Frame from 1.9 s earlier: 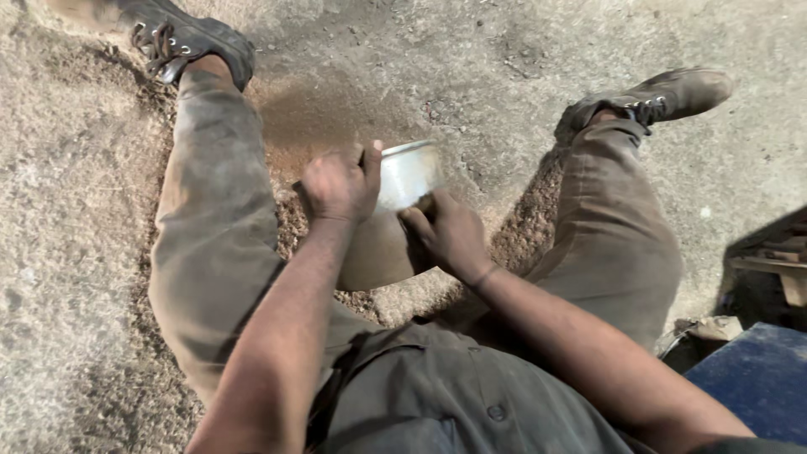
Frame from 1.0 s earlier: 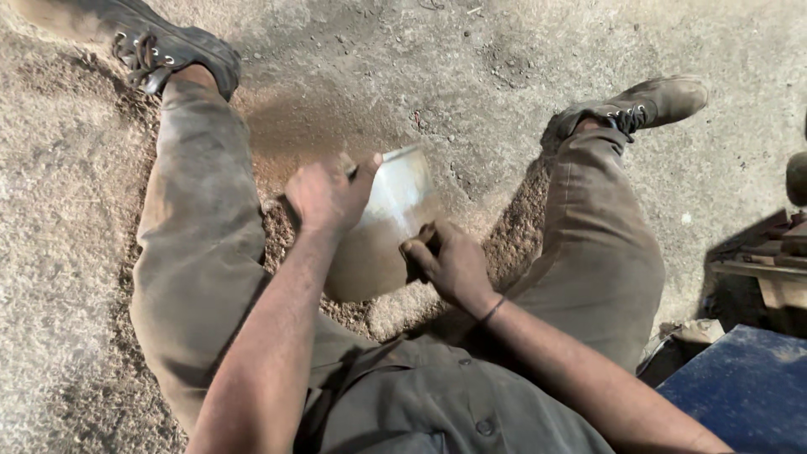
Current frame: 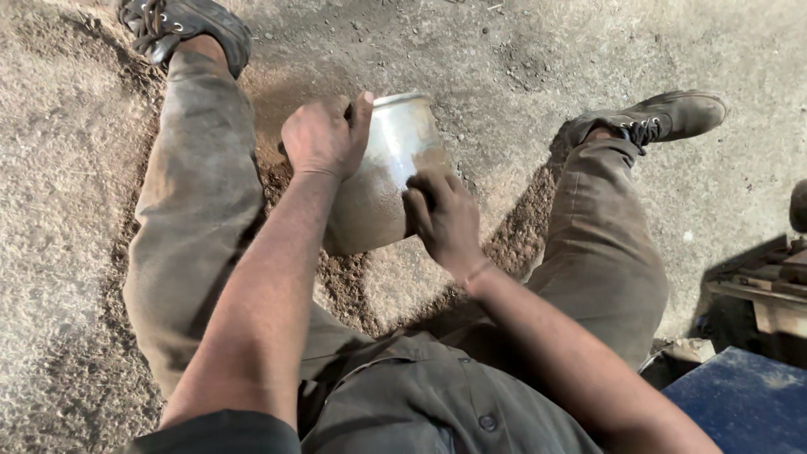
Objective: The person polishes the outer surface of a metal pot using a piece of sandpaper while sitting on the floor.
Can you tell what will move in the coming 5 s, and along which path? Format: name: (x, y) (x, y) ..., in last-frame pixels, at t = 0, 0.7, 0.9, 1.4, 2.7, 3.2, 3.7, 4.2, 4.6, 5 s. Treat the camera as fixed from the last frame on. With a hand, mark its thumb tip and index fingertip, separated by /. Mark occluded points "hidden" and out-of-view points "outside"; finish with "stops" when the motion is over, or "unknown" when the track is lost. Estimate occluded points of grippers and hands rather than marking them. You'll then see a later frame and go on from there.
brown sandpaper piece: (422, 199) (407, 209) (399, 195) (391, 182) (431, 223) (421, 212) (400, 205) (399, 189) (405, 194) (410, 216)
left hand: (371, 95)/(343, 130) (361, 100)/(343, 126) (358, 100)/(342, 123) (358, 100)/(344, 127) (353, 95)/(337, 124) (355, 94)/(340, 134) (362, 97)/(341, 128) (357, 93)/(338, 124) stops
right hand: (407, 186)/(412, 180) (392, 202)/(406, 197) (386, 192)/(393, 185) (374, 182)/(386, 173) (409, 218)/(445, 172) (393, 212)/(434, 168) (375, 210)/(421, 155) (379, 199)/(425, 150) (381, 202)/(424, 156) (385, 212)/(427, 161)

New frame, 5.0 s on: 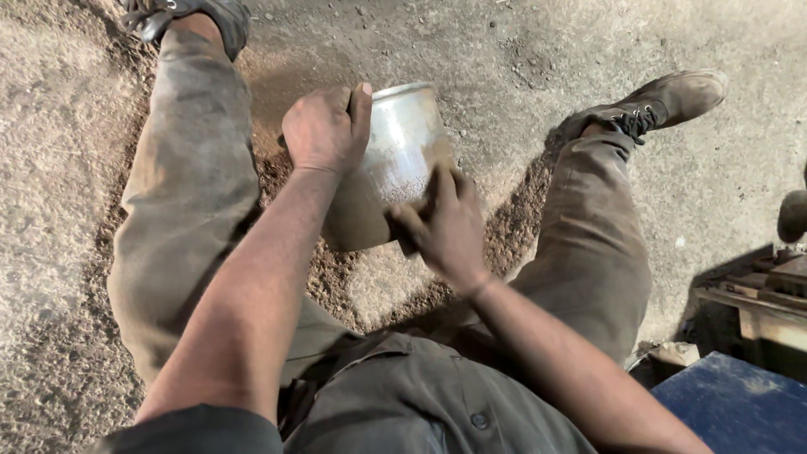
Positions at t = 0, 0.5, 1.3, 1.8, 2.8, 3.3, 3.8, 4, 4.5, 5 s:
metal pot: (376, 166) (377, 165) (384, 167) (394, 170) (384, 174) (379, 174) stops
brown sandpaper piece: (416, 214) (411, 200) (431, 223) (444, 221) (441, 240) (436, 233) (428, 231) (415, 167) stops
left hand: (369, 83)/(348, 115) (369, 86)/(346, 116) (364, 81)/(343, 115) (367, 80)/(341, 114) (334, 80)/(321, 109) stops
right hand: (390, 208)/(437, 159) (391, 204)/(438, 156) (411, 215)/(459, 173) (423, 211)/(469, 176) (425, 221)/(458, 194) (417, 219)/(449, 188) (408, 224)/(453, 187) (395, 163)/(449, 132) (398, 168)/(451, 138) (395, 173)/(451, 137)

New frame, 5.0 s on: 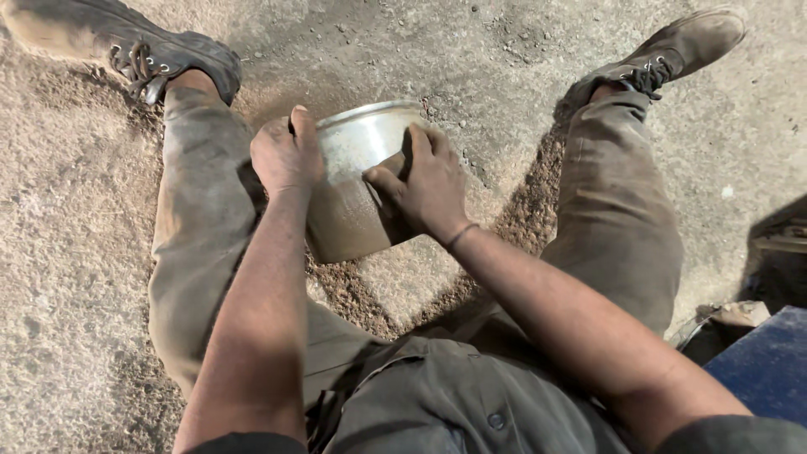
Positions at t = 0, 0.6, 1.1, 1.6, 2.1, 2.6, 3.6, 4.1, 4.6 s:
brown sandpaper piece: (393, 165) (408, 208) (410, 218) (416, 223) (419, 225) (424, 227) (428, 223) (422, 223) (415, 219)
left hand: (299, 104)/(293, 133) (294, 105)/(293, 128) (292, 105)/(295, 131) (295, 108)/(296, 129) (291, 108)/(294, 138) (290, 107)/(292, 132) (290, 105)/(292, 130) (280, 123)/(279, 137) (268, 136)/(267, 129)
right hand: (374, 175)/(420, 127) (382, 213)/(422, 152) (381, 217)/(426, 158) (389, 216)/(434, 159) (391, 220)/(435, 169) (402, 215)/(445, 174) (416, 202)/(441, 183) (404, 209)/(440, 175) (401, 205)/(433, 173)

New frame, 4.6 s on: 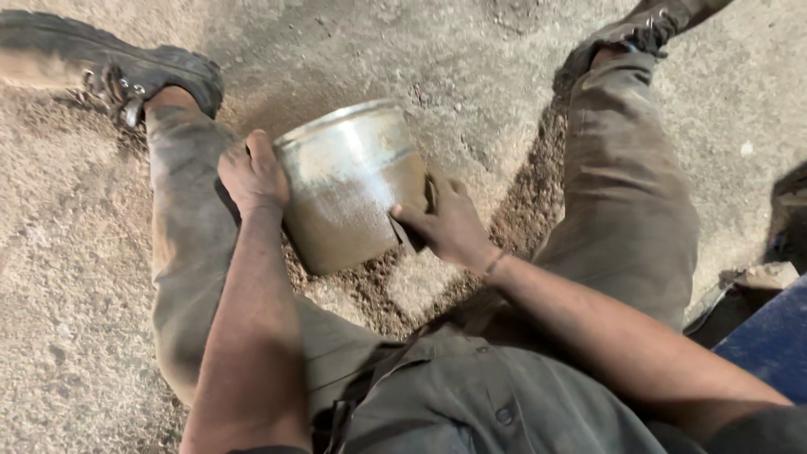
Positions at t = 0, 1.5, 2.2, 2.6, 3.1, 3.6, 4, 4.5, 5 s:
brown sandpaper piece: (411, 221) (404, 195) (404, 187) (394, 152) (379, 131) (380, 125) (373, 122) (364, 133) (361, 119)
left hand: (263, 149)/(261, 143) (252, 135)/(259, 152) (255, 135)/(261, 152) (259, 138)/(260, 151) (271, 129)/(275, 149) (275, 125)/(279, 145) (277, 130)/(284, 147) (280, 130)/(286, 153) (287, 125)/(290, 150)
right hand: (394, 209)/(426, 173) (392, 185)/(406, 171) (391, 188)/(420, 160) (375, 145)/(417, 118) (358, 133)/(404, 106) (354, 137)/(409, 92) (349, 132)/(403, 96) (336, 130)/(393, 87) (336, 124)/(389, 68)

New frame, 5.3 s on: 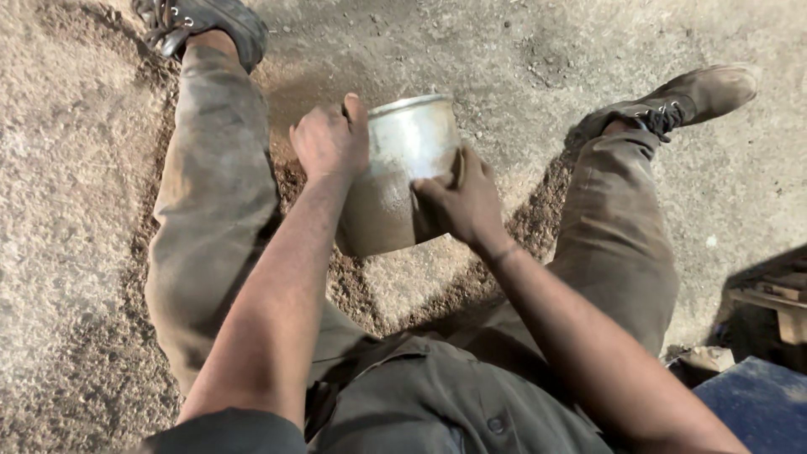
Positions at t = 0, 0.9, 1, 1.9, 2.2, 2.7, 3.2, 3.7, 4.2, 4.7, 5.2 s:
brown sandpaper piece: (438, 185) (429, 199) (422, 183) (409, 173) (417, 202) (423, 199) (423, 183) (426, 169) (420, 160) (415, 150) (411, 144)
left hand: (352, 97)/(340, 128) (382, 104)/(363, 121) (382, 106)/(361, 129) (384, 104)/(370, 122) (384, 101)/(356, 141) (380, 98)/(362, 130) (375, 102)/(360, 140) (374, 105)/(357, 142) (374, 106)/(350, 151) (370, 106)/(350, 145) (369, 106)/(346, 150)
right hand: (421, 185)/(462, 157) (404, 185)/(457, 141) (405, 184)/(453, 141) (385, 172)/(437, 131) (392, 186)/(443, 137) (398, 188)/(450, 142) (403, 187)/(446, 141) (405, 173)/(448, 135) (397, 162)/(440, 122) (394, 155)/(435, 116) (392, 147)/(435, 107)

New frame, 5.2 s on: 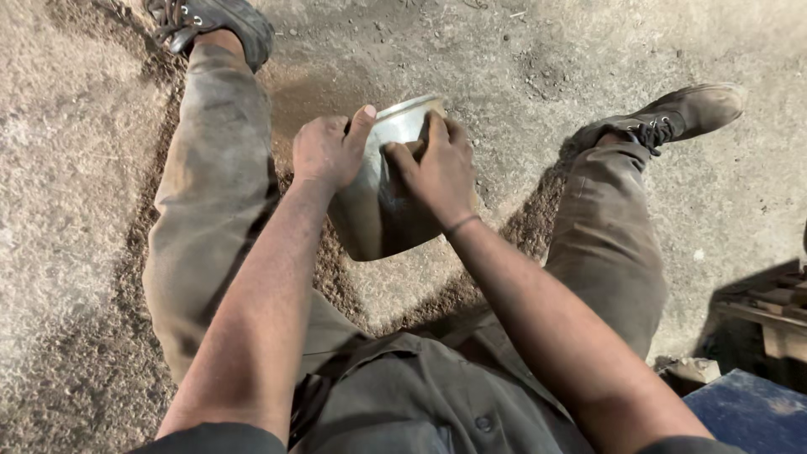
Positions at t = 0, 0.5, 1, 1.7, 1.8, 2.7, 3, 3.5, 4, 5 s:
metal pot: (391, 179) (391, 185) (381, 185) (389, 182) (385, 183) (410, 182) (412, 182) (414, 175) (455, 200) (421, 168)
brown sandpaper piece: (412, 150) (416, 150) (413, 148) (422, 206) (408, 177) (460, 213) (487, 205) (452, 204) (480, 226) (453, 186)
left hand: (372, 110)/(346, 152) (377, 110)/(349, 146) (372, 108)/(352, 145) (371, 110)/(349, 141) (371, 111)/(347, 142) (382, 114)/(370, 117) (400, 121)/(384, 116) (400, 123)/(385, 115) (451, 160)/(425, 128) (447, 272)/(438, 222)
right hand: (393, 152)/(438, 115) (395, 152)/(442, 116) (390, 154)/(436, 115) (395, 203)/(446, 155) (386, 183)/(438, 138) (472, 194)/(474, 205) (511, 189)/(505, 200) (445, 215)/(457, 196) (470, 235)/(486, 208) (444, 226)/(469, 176)

